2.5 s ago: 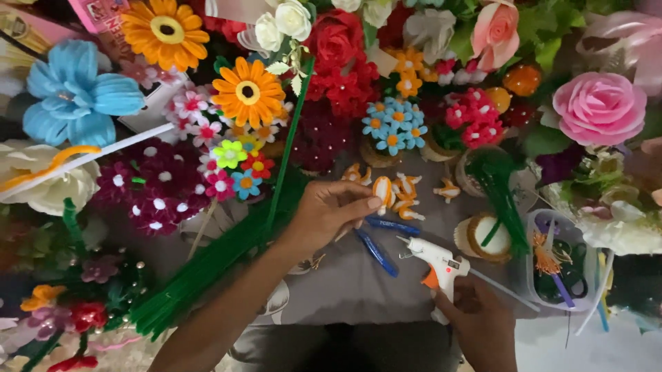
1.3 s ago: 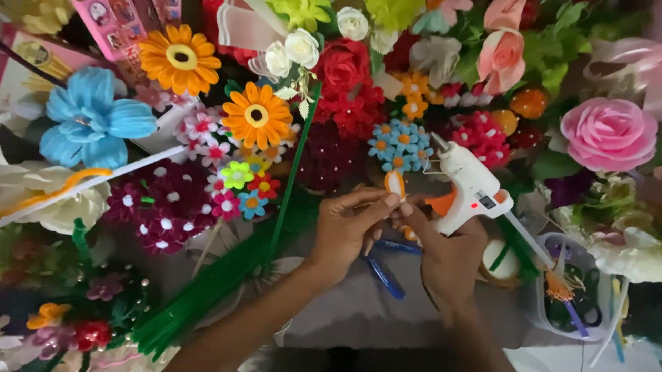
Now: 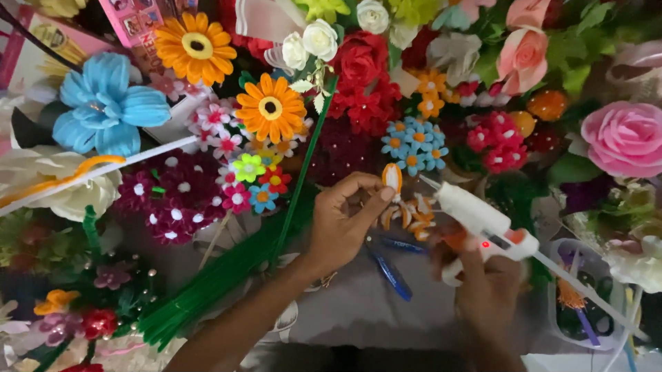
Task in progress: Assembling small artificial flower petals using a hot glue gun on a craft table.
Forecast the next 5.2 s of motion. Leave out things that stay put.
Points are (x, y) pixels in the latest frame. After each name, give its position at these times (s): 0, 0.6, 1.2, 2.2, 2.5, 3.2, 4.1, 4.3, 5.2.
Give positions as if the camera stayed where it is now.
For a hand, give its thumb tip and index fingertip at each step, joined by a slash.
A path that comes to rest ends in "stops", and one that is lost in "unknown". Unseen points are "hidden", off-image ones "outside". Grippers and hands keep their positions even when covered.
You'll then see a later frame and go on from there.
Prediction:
white hot glue gun: (480, 225) (462, 236) (460, 235) (459, 234) (459, 234) (456, 236) (455, 237) (454, 238) (445, 242)
left hand: (389, 193)/(390, 198) (386, 193)/(390, 192) (385, 193)/(390, 198) (388, 195)/(391, 195) (388, 195)/(392, 194) (386, 192)/(390, 192) (385, 191)/(390, 189) (385, 191)/(388, 191) (377, 186)/(381, 190)
right hand: (468, 231)/(436, 243) (452, 240)/(436, 243) (451, 239)/(435, 234) (451, 239)/(438, 257) (449, 239)/(439, 267) (444, 241)/(434, 258) (444, 244)/(434, 251) (442, 244)/(436, 259) (437, 243)/(432, 308)

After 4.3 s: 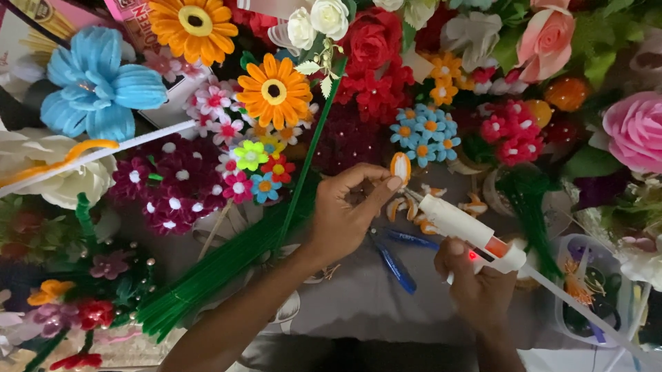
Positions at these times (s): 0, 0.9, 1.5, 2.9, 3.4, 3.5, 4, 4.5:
white hot glue gun: (469, 235) (458, 238) (423, 279) (421, 262) stops
orange and white pipe-cleaner petal: hidden hidden hidden hidden (422, 196) (427, 197) (438, 172) (422, 161)
left hand: (397, 183)/(399, 183) (388, 178)/(392, 181) (390, 183)/(396, 183) (401, 185)/(399, 184) (403, 185)/(400, 182) (403, 185)/(403, 187) (402, 181)/(397, 182) (393, 172)/(391, 172)
right hand: (453, 239)/(445, 254) (447, 238)/(439, 304) (404, 284)/(402, 318) (444, 214)/(454, 211) (433, 198)/(436, 190) (435, 197)/(436, 193) (426, 188)/(438, 179) (416, 176)/(419, 170)

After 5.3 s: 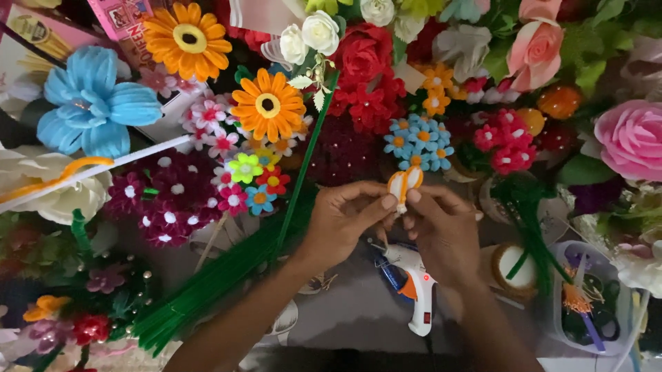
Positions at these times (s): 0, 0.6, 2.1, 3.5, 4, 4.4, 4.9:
orange and white pipe-cleaner petal: (397, 187) (389, 176) (399, 147) (394, 150) (393, 168) (397, 176) (397, 176)
orange and white pipe-cleaner petal: (413, 180) (411, 188) (395, 209) (407, 199) (429, 180) (420, 179) (418, 179)
left hand: (396, 199)/(399, 199) (385, 190)/(388, 187) (397, 157)/(401, 158) (395, 165)/(399, 165) (394, 181)/(395, 179) (395, 187)/(397, 189) (396, 188)/(398, 190)
right hand: (409, 190)/(407, 190) (424, 180)/(412, 188) (402, 205)/(395, 208) (397, 210)/(404, 209) (430, 190)/(430, 189) (418, 189)/(416, 190) (416, 191)/(414, 190)

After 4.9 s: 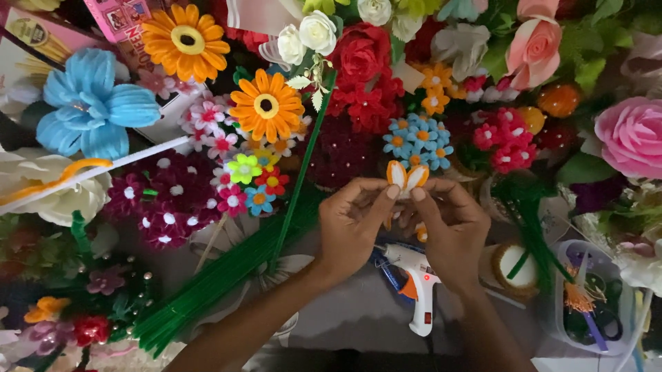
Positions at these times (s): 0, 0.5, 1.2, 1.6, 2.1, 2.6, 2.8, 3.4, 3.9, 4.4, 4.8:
left hand: (394, 188)/(397, 189) (394, 187)/(397, 185) (399, 195)/(398, 187) (389, 200)/(403, 187) (395, 194)/(397, 186) (395, 195)/(395, 184) (392, 194)/(393, 184) (396, 197)/(396, 188) (397, 197)/(396, 187) (392, 199)/(397, 185) (402, 202)/(401, 191)

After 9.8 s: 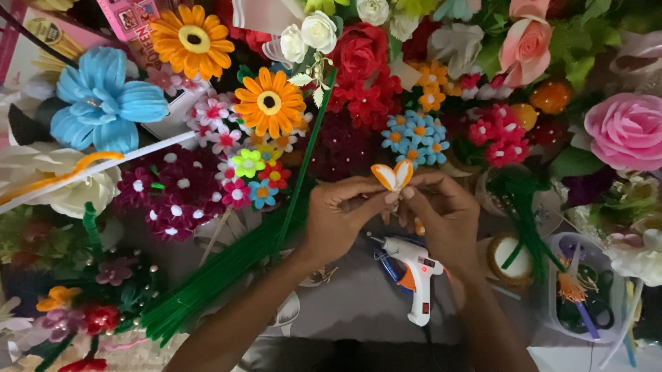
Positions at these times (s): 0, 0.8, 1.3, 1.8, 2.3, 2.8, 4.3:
white hot glue gun: (416, 261) (417, 261) (428, 276) (491, 253) (453, 224) (446, 222) (446, 221)
orange and white pipe-cleaner petal: (384, 177) (382, 178) (366, 165) (371, 171) (368, 167) stops
orange and white pipe-cleaner petal: (402, 174) (402, 173) (385, 160) (390, 165) (384, 160) stops
left hand: (397, 199)/(395, 187) (390, 200)/(392, 189) (373, 187)/(379, 176) (381, 194)/(384, 187) (379, 187)/(379, 174) stops
right hand: (404, 189)/(406, 184) (410, 293)/(433, 308) (422, 313)/(440, 302) (450, 272)/(447, 258) (441, 228)/(431, 241) (431, 227)/(423, 242) (432, 227)/(426, 246)

